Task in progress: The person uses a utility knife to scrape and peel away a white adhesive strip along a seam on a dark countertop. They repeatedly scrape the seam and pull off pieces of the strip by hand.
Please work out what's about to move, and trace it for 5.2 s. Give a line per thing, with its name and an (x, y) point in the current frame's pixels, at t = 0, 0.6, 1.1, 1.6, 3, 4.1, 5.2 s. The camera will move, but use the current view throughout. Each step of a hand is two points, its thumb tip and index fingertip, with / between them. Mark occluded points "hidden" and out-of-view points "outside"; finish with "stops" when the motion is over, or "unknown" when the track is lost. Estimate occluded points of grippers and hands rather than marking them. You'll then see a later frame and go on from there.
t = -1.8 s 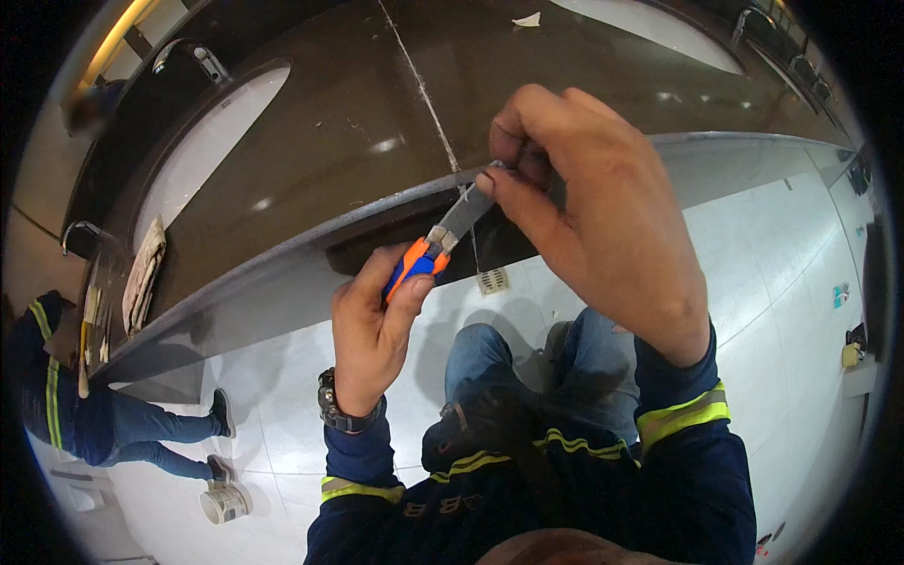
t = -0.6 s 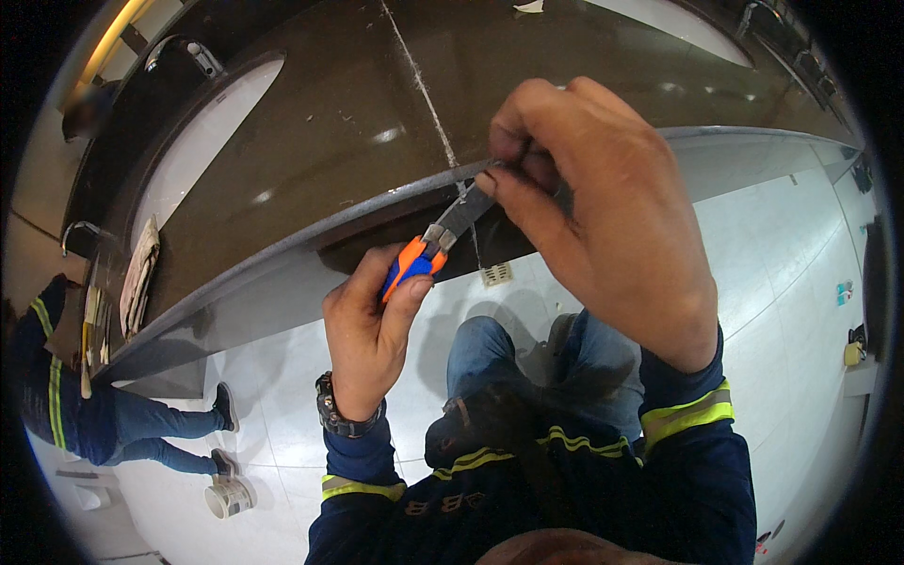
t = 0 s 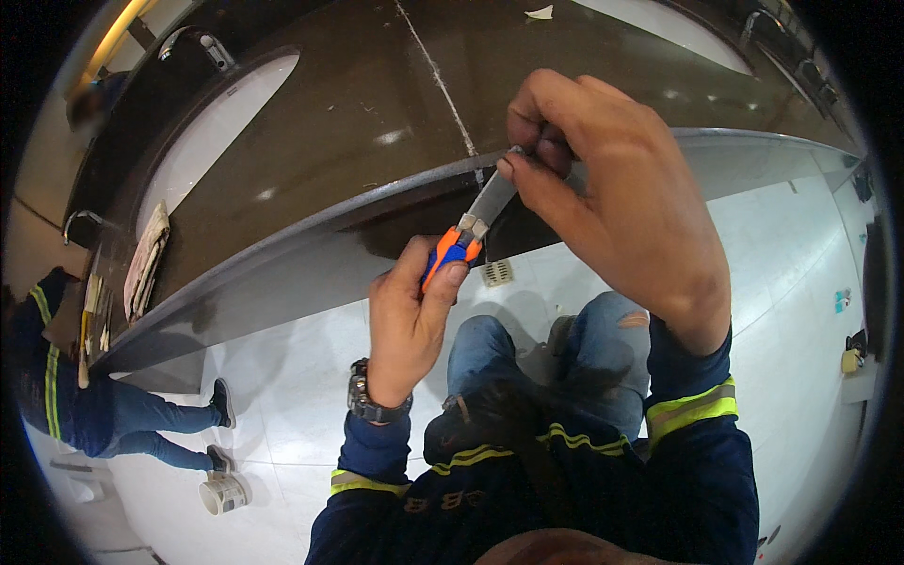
orange and blue utility knife: (458, 247) (440, 235) (478, 246) (471, 243) (450, 238) (463, 236) (484, 270)
left hand: (459, 262)/(452, 265) (441, 255)/(445, 247) (479, 260)/(479, 251) (472, 258)/(474, 254) (444, 250)/(456, 244) (457, 251)/(478, 238) (479, 290)/(526, 277)
right hand: (523, 155)/(538, 136) (480, 127)/(491, 93) (535, 162)/(549, 136) (514, 165)/(532, 157) (471, 135)/(495, 128) (466, 124)/(491, 123) (472, 122)/(496, 107)

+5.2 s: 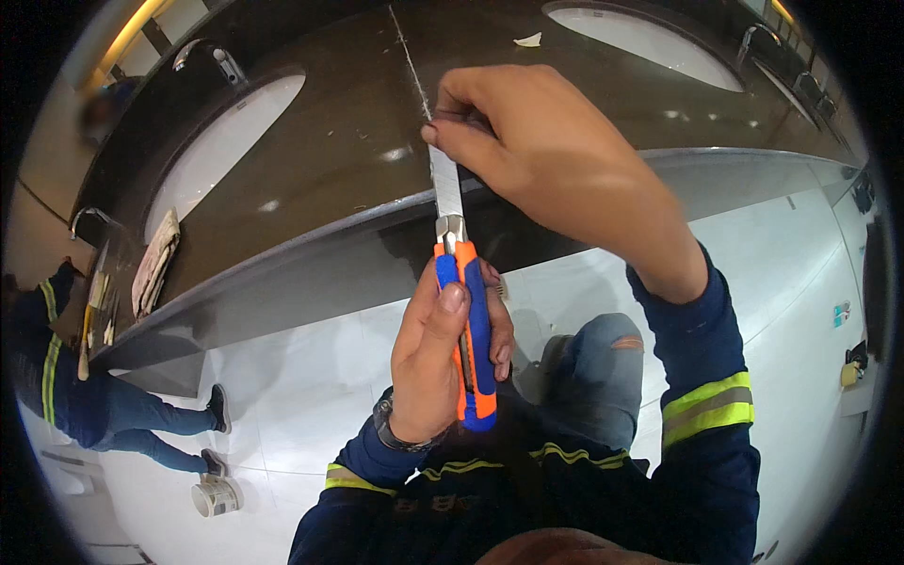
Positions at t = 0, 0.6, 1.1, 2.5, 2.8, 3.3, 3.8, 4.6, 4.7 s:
orange and blue utility knife: (458, 275) (488, 289) (514, 265) (510, 275) (488, 251) (611, 180) (474, 93) (684, 54) (694, 57)
left hand: (452, 293)/(499, 284) (474, 303)/(525, 293) (506, 272)/(543, 261) (508, 328)/(550, 263) (492, 283)/(520, 234) (610, 293)/(587, 197) (260, 158)/(243, 146) (257, 154)/(231, 177) (260, 154)/(234, 174)
right hand: (448, 143)/(471, 129) (452, 144)/(482, 137) (471, 118)/(495, 118) (447, 148)/(480, 139) (432, 127)/(458, 120) (639, 95)/(579, 61) (489, 89)/(456, 74) (460, 96)/(461, 82) (462, 96)/(462, 85)

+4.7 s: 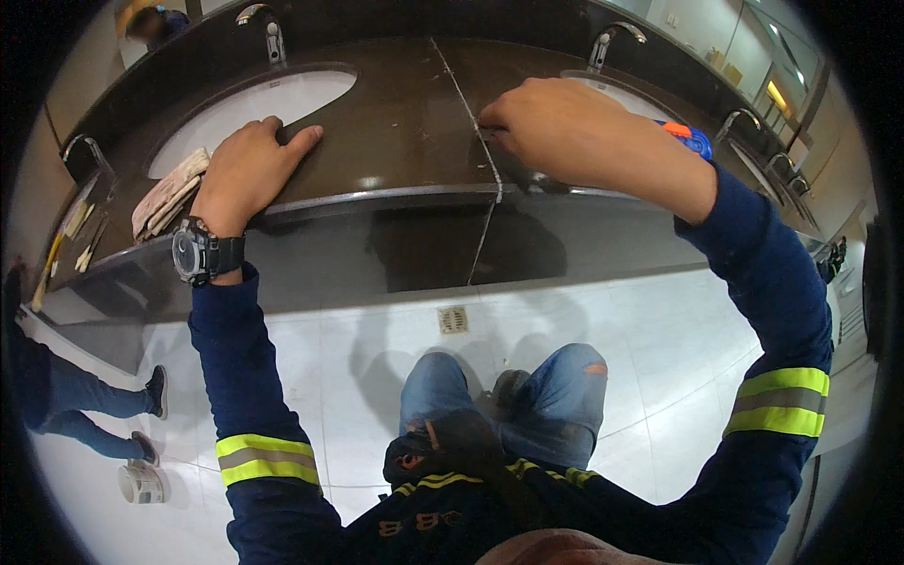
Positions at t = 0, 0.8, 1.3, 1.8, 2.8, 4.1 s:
orange and blue utility knife: (678, 136) (755, 156) (618, 91) (628, 79) (747, 167) (635, 313)
left hand: (314, 129)/(273, 142) (314, 127)/(275, 145) (316, 127)/(276, 146) (314, 127)/(275, 144) (313, 127)/(273, 144) (452, 236)/(423, 147)
right hand: (507, 133)/(504, 125) (547, 113)/(536, 90) (507, 108)/(485, 95) (499, 119)/(486, 107) (573, 139)/(536, 111) (631, 270)/(613, 234)

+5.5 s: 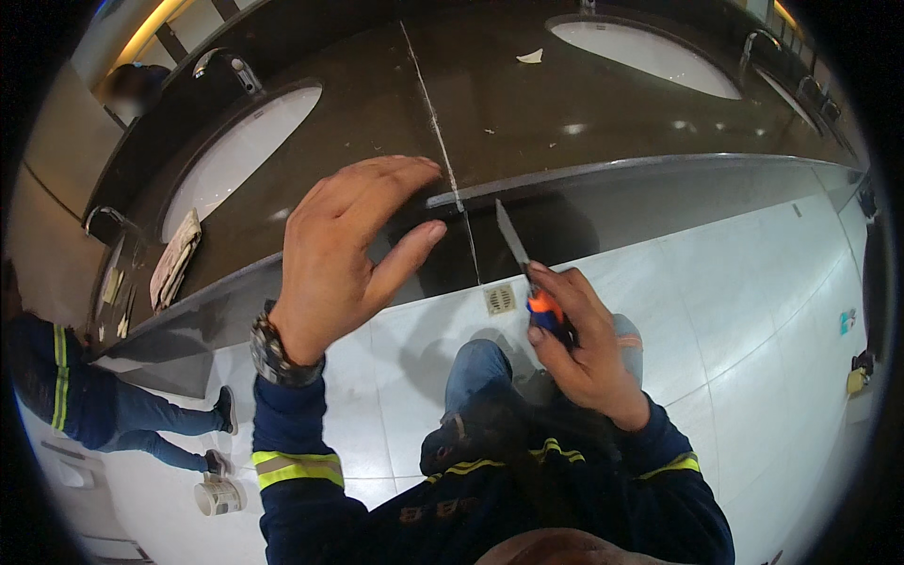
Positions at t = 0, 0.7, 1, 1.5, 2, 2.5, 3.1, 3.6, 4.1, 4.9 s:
orange and blue utility knife: (541, 302) (482, 265) (482, 273) (477, 231) (449, 243) (463, 258) (464, 247) (475, 233) (484, 232) (530, 314)
left hand: (430, 239)/(423, 183) (495, 236)/(426, 171) (492, 228)/(426, 169) (490, 229)/(427, 170) (484, 244)/(423, 175) (432, 237)/(409, 201) (431, 220)/(417, 200) (451, 192)/(431, 182) (452, 200)/(434, 182) (428, 314)/(456, 267)
right hand: (538, 332)/(528, 262) (488, 254)/(479, 229) (490, 249)/(478, 231) (480, 254)/(473, 234) (463, 251)/(450, 228) (450, 267)/(467, 244) (443, 261)/(467, 241) (450, 245)/(477, 229) (467, 246)/(490, 227) (527, 319)/(529, 301)

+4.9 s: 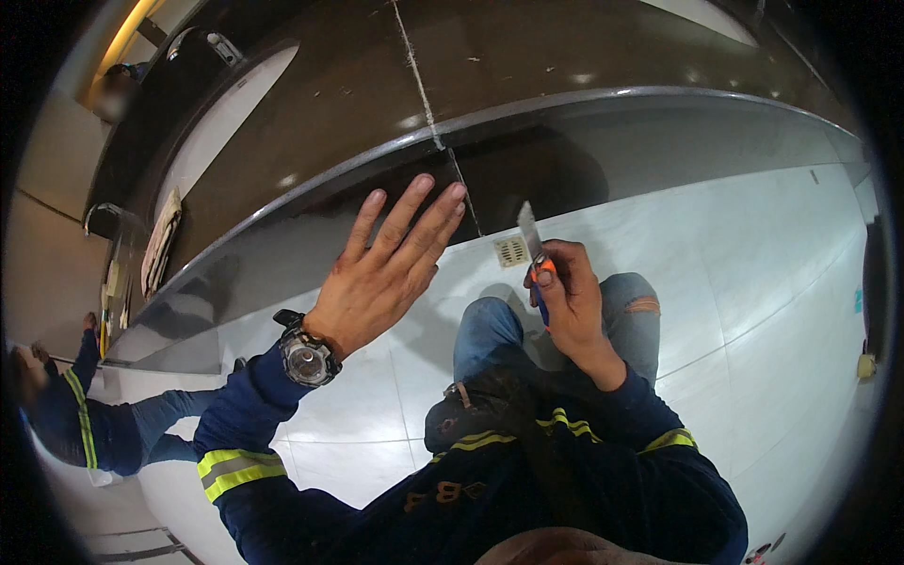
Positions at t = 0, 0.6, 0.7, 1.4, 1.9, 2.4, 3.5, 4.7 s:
orange and blue utility knife: (541, 266) (554, 246) (552, 251) (481, 263) (469, 274) (461, 267) (451, 265) (520, 276)
left hand: (429, 269)/(456, 216) (423, 254)/(448, 175) (419, 253)/(450, 177) (464, 227)/(454, 213) (446, 243)/(453, 187) (436, 240)/(455, 178) (427, 251)/(448, 187) (417, 246)/(459, 175)
right hand: (538, 271)/(539, 251) (542, 254)/(551, 223) (539, 257)/(547, 225) (476, 274)/(476, 234) (466, 274)/(457, 234) (456, 265)/(449, 229) (449, 253)/(444, 226) (524, 282)/(512, 237)

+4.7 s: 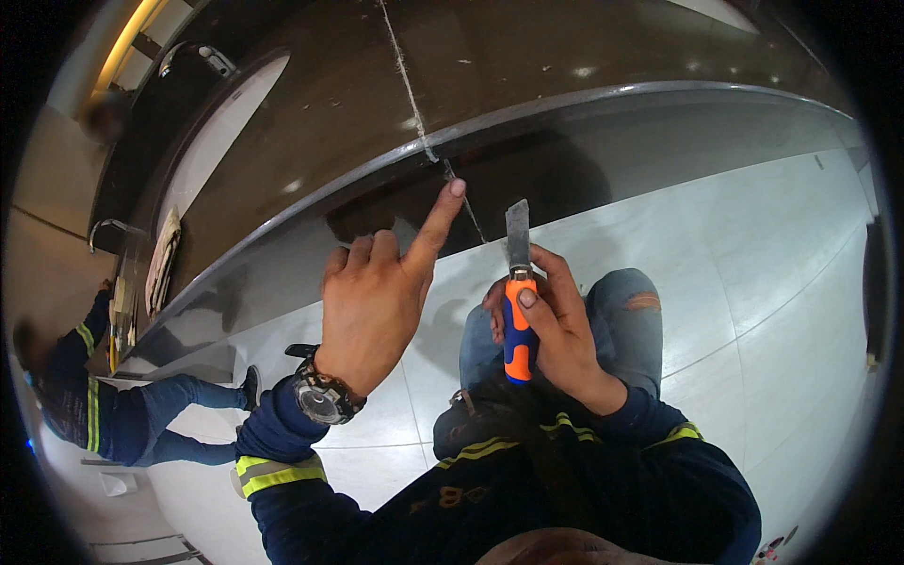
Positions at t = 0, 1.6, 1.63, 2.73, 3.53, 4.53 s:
orange and blue utility knife: (520, 290) (438, 283) (443, 282) (452, 274) (463, 288) (369, 243)
left hand: (416, 261)/(454, 190) (458, 284)/(438, 203) (460, 284)/(439, 202) (477, 280)/(444, 185) (490, 354)/(440, 263) (356, 279)/(368, 216)
right hand: (523, 296)/(511, 249) (453, 287)/(439, 244) (453, 286)/(439, 242) (459, 276)/(449, 232) (477, 277)/(462, 248) (413, 210)/(395, 235)

